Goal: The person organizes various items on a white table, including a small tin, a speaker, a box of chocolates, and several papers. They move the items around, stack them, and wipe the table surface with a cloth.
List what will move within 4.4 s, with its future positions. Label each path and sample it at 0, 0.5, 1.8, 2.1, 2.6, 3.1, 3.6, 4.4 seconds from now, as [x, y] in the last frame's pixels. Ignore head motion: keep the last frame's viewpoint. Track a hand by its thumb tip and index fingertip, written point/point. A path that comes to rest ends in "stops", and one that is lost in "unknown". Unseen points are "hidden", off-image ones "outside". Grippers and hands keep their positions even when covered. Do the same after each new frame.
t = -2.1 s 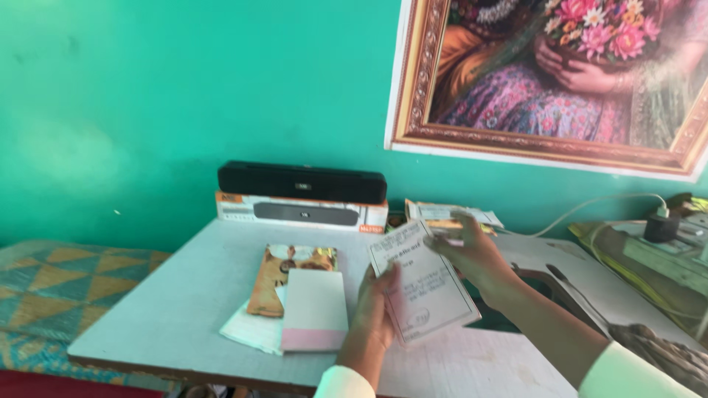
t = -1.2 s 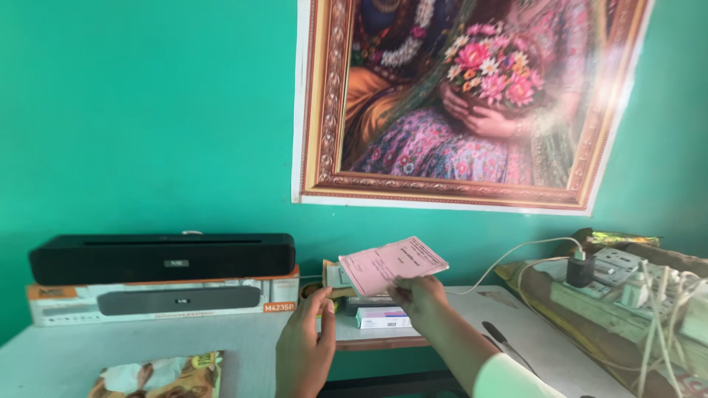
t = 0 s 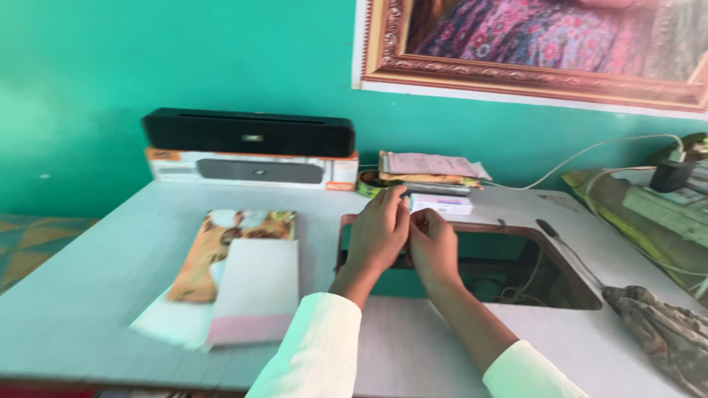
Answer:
white and pink notepad: [258, 291] [276, 304] [370, 263] [423, 279] [432, 273] [479, 218] [405, 271] [431, 159]
left hand: [407, 201]/[404, 187] [248, 272]/[224, 260] [309, 208]/[339, 235] [409, 252]/[415, 244] [419, 229]/[450, 230] [352, 235]/[365, 244] [347, 227]/[364, 229] [394, 176]/[382, 170]
right hand: [407, 222]/[407, 230] [279, 277]/[313, 271] [415, 261]/[415, 250] [471, 292]/[454, 282] [467, 277]/[487, 242] [503, 273]/[513, 235] [440, 302]/[435, 276] [467, 154]/[462, 142]

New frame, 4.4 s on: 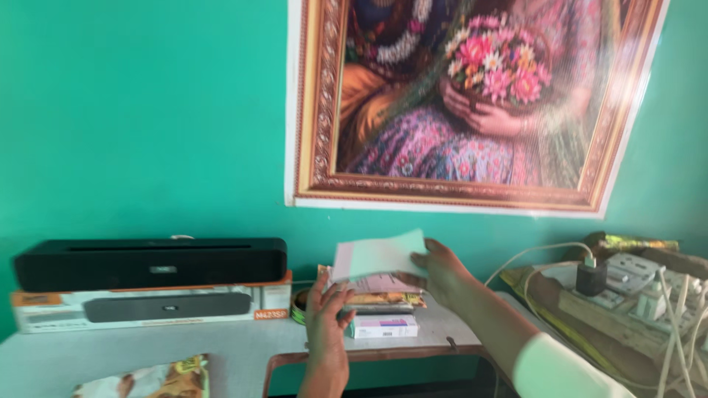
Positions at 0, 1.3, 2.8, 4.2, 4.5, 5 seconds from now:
white and pink notepad: [379, 256] [368, 273] [372, 269] stops
orange Guggal packet: [146, 383] [146, 383] [146, 383] [146, 383] outside outside
left hand: [340, 286]/[327, 276] [332, 297]/[312, 291] [345, 309]/[320, 272] outside outside outside
right hand: [415, 252]/[409, 237] [393, 263]/[414, 253] [398, 299]/[394, 290] outside outside outside/[207, 378]

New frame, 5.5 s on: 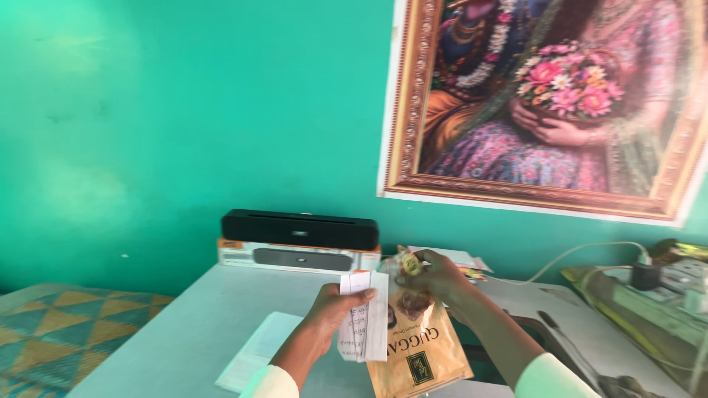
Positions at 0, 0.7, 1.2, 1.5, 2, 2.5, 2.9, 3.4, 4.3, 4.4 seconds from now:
folded handwritten note: [364, 316] [374, 277] [388, 297] [391, 292] [471, 300] outside outside outside outside outside
orange Guggal packet: [415, 332] [423, 296] [451, 331] [456, 294] [551, 318] outside outside outside outside outside
left hand: [372, 293]/[373, 294] [366, 261]/[367, 261] [386, 271]/[383, 271] [387, 267]/[386, 267] [478, 275]/[479, 277] outside outside outside outside outside
right hand: [400, 277]/[406, 265] [458, 291]/[450, 278] [480, 311]/[474, 303] [493, 283]/[479, 277] [621, 310]/[587, 301] outside outside outside outside outside

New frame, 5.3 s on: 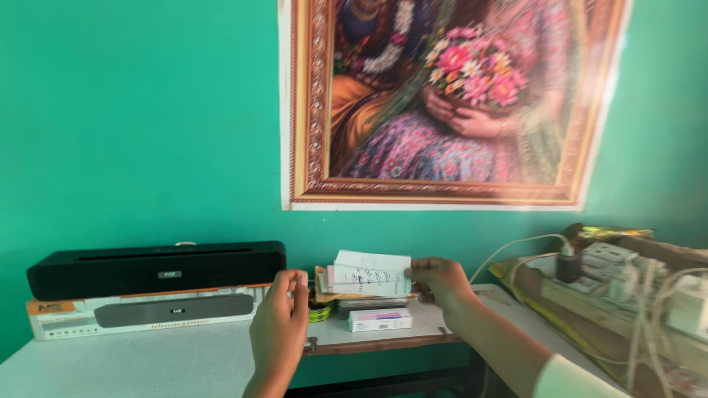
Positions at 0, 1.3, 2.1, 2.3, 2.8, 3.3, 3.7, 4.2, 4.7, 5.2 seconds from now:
folded handwritten note: [373, 274] [360, 263] [360, 263] [360, 263] [360, 263] [360, 263] [360, 263] [360, 263] hidden hidden
folded white papers: outside outside outside outside [296, 320] [381, 256] [381, 207] [380, 255] stops
orange Guggal packet: [354, 296] [354, 296] [354, 296] [354, 296] [354, 296] [354, 296] [354, 296] [354, 296] [354, 296] [343, 277]
left hand: [303, 282]/[299, 279] [295, 317]/[290, 322] outside outside [257, 318]/[212, 254] [311, 280]/[289, 256] [318, 283]/[303, 265] [317, 287]/[305, 269] [316, 289]/[306, 271] [332, 272]/[331, 282]
right hand: [409, 272]/[409, 272] [315, 318]/[315, 312] outside outside/[245, 374] [299, 329]/[310, 311] [405, 251]/[408, 246] [392, 215]/[391, 200] [362, 257]/[354, 251] [352, 280]/[351, 253] [353, 272]/[345, 251]

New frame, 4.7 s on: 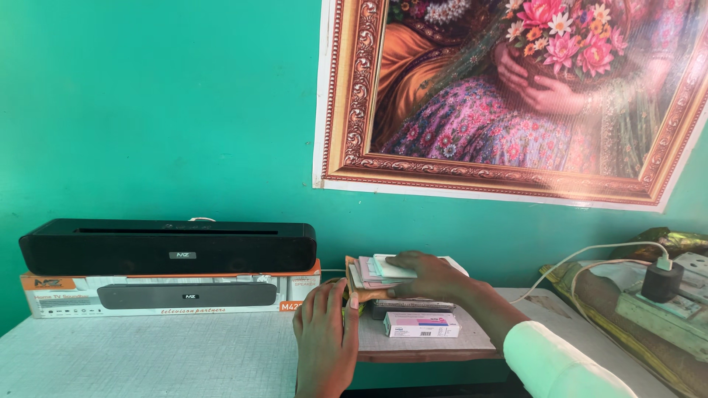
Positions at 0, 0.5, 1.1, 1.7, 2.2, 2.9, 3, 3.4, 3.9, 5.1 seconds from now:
folded white papers: [418, 265] [422, 265] [425, 217] [384, 272] [405, 275] [410, 278] [410, 278] [413, 280] [414, 276] [386, 271]
orange Guggal packet: [376, 294] [378, 286] [361, 237] [307, 199] [311, 202] [322, 193] [334, 191] [363, 206] [359, 208] [347, 204]
left hand: [353, 305]/[341, 281] [368, 280]/[365, 290] [320, 229]/[328, 218] [256, 202]/[263, 192] [263, 202]/[270, 193] [260, 204]/[277, 191] [270, 204]/[289, 188] [302, 224]/[321, 206] [299, 225]/[318, 208] [288, 223]/[307, 206]
right hand: [392, 293]/[391, 259] [394, 283]/[384, 256] [438, 229]/[436, 214] [383, 283]/[372, 259] [393, 290]/[383, 268] [413, 230]/[411, 208] [418, 226]/[416, 206] [397, 296]/[386, 273] [393, 290]/[397, 273] [394, 293]/[375, 258]

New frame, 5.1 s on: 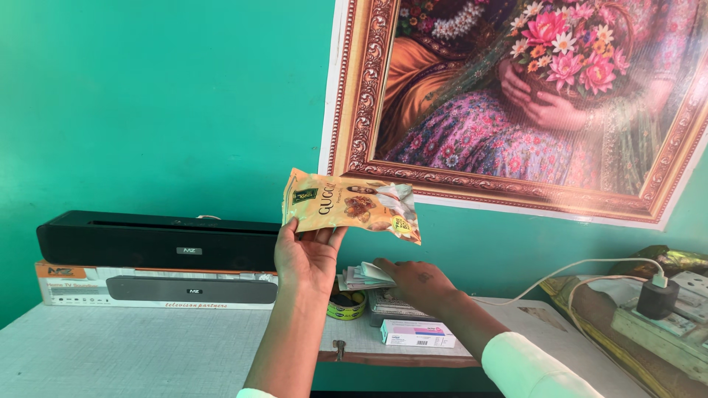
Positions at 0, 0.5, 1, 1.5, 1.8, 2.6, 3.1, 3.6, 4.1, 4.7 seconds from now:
folded white papers: [385, 273] [406, 282] [414, 284] [409, 290] [409, 290] hidden hidden hidden hidden hidden
orange Guggal packet: [350, 206] [354, 211] [361, 218] [383, 240] [401, 269] [397, 279] stops
extension board with chargers: [673, 321] [673, 321] [673, 321] [673, 321] [673, 321] [673, 321] [673, 321] outside outside outside
white charging cable: [562, 269] [562, 269] [562, 269] [562, 269] [562, 269] [562, 269] [562, 269] [562, 269] [562, 269] [652, 297]
left hand: [291, 221]/[311, 206] [296, 221]/[316, 207] [306, 226]/[323, 214] [337, 246]/[348, 241] [364, 284]/[355, 295] [372, 255]/[348, 247] [539, 298]/[527, 283] outside/[683, 355] [699, 355]/[674, 358] [578, 334]/[560, 327]
right hand: [392, 296]/[375, 260] [399, 303]/[388, 276] [392, 314]/[396, 283] [430, 243]/[427, 246] [434, 271]/[444, 262] [487, 270]/[502, 263] outside outside outside outside

